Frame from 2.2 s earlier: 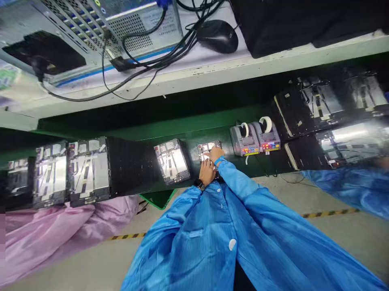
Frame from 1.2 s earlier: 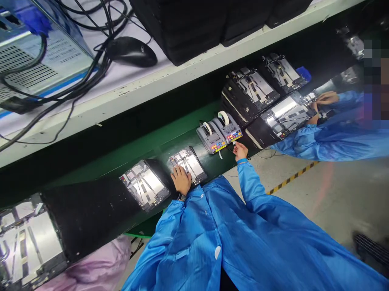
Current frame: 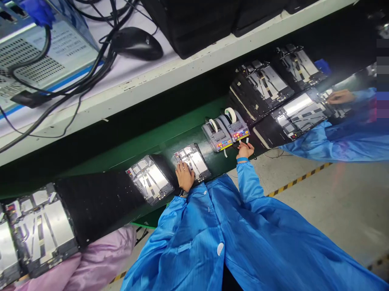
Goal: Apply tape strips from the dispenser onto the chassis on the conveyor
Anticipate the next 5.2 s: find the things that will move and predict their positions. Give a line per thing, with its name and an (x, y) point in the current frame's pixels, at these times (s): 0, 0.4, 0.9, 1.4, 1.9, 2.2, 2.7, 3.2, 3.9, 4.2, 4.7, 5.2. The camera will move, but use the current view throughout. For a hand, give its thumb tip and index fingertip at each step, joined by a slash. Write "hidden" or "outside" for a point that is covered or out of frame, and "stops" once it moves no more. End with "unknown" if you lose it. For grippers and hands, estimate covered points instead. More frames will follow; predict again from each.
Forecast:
short white tape strip: (239, 143) (230, 150) (193, 131) (190, 128) (189, 135) (187, 137) (184, 134) (191, 127) (188, 148) (182, 157) (178, 157) (176, 156)
left hand: (192, 171)/(186, 162) (195, 151)/(186, 145) (193, 149)/(189, 145) (194, 149)/(189, 145) (194, 150)/(190, 145) (194, 150)/(190, 146) (193, 150)/(190, 146) (194, 149)/(190, 146) (177, 155)/(171, 150) (182, 164)/(176, 162) (181, 161)/(179, 160) (179, 159)/(179, 160)
right hand: (242, 141)/(248, 144) (232, 152)/(242, 148) (194, 146)/(196, 132) (191, 147)/(192, 131) (197, 149)/(191, 136) (196, 150)/(188, 137) (195, 151)/(187, 136) (195, 147)/(195, 128) (190, 149)/(192, 148) (183, 157)/(185, 157) (181, 157)/(178, 154) (181, 156)/(175, 154)

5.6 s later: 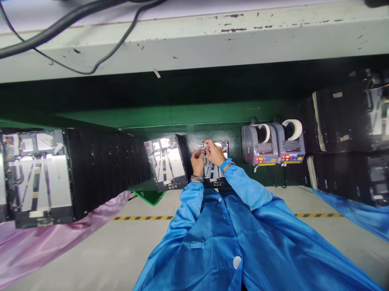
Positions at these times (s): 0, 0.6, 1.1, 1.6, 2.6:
right hand: (209, 151)/(205, 143) (207, 160)/(206, 154) (214, 159)/(211, 156) (216, 156)/(211, 155) (210, 162)/(206, 155)

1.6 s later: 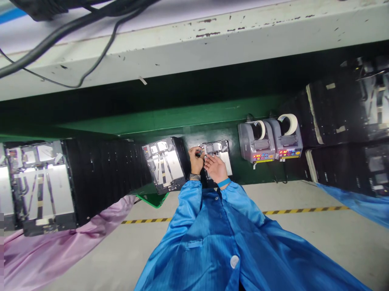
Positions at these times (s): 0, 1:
right hand: (214, 156)/(209, 155) (209, 162)/(205, 156)

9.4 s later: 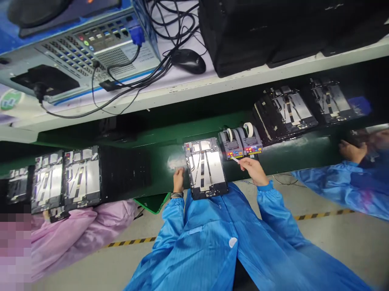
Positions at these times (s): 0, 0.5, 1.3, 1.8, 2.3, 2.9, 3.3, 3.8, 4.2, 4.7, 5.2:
long white tape strip: (235, 160) (191, 153) (190, 156) (195, 155) (200, 154) (201, 154) (200, 154) (201, 152) (201, 152) (201, 152) hidden
short white tape strip: hidden hidden hidden hidden hidden hidden hidden (253, 156) (252, 156) (251, 158) (230, 131)
short white tape strip: hidden hidden hidden hidden hidden hidden hidden hidden hidden (258, 157) (224, 146)
left hand: (182, 163)/(184, 164) (183, 159)/(183, 155) (189, 158)/(185, 153) (188, 159)/(185, 154) (211, 179)/(211, 167) (210, 178)/(211, 166) (210, 179)/(211, 166) (204, 174)/(195, 158) (203, 174)/(196, 158) (203, 168)/(200, 155) (213, 148)/(208, 136)
right hand: (237, 161)/(236, 164) (197, 158)/(197, 160) (196, 157)/(197, 159) (201, 157)/(203, 160) (207, 156)/(208, 159) (208, 155)/(209, 158) (207, 154)/(212, 156) (254, 159)/(255, 163) (254, 154)/(255, 158) (252, 155)/(259, 159) (227, 148)/(231, 132)

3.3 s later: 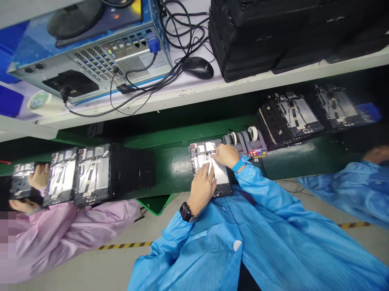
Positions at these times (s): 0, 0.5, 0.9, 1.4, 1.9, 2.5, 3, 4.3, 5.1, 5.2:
short white tape strip: hidden (258, 159) (257, 159) (256, 161) (236, 133) (222, 120) (222, 124) (216, 123) (210, 128) (210, 128)
short white tape strip: hidden hidden hidden (263, 161) (230, 148) (222, 132) (222, 136) (220, 133) hidden hidden
left hand: (214, 180)/(216, 167) (209, 175)/(201, 158) (208, 174)/(202, 158) (208, 168)/(206, 155) (218, 149)/(214, 138) (217, 148)/(216, 141) (216, 148)/(216, 140) (216, 149)/(217, 148) stops
right hand: (212, 155)/(218, 157) (259, 163)/(261, 167) (259, 158)/(260, 161) (257, 159)/(264, 163) (233, 150)/(237, 135) (220, 146)/(223, 122) (221, 147)/(223, 125) (219, 147)/(216, 124) (219, 148)/(210, 130) (219, 148)/(211, 130)

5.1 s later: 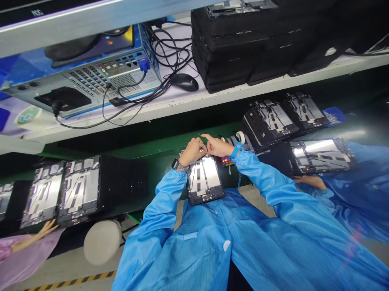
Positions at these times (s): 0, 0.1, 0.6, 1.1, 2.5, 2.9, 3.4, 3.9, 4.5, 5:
short white tape strip: (199, 134) (199, 134) (201, 131) (197, 135) (188, 154) (180, 153) (181, 152) (184, 162) (178, 148) (181, 148)
left hand: (205, 151)/(206, 153) (205, 151)/(207, 153) (206, 151)/(207, 153) (206, 152)/(207, 153) (178, 162)/(174, 156) (186, 162)/(182, 157) stops
right hand: (209, 153)/(200, 136) (209, 152)/(200, 136) (210, 152)/(201, 133) (208, 153)/(199, 138) (193, 160)/(189, 155) (187, 155)/(181, 152) (191, 155)/(184, 151) (194, 163)/(186, 161) (191, 158)/(180, 148) (191, 157)/(183, 149)

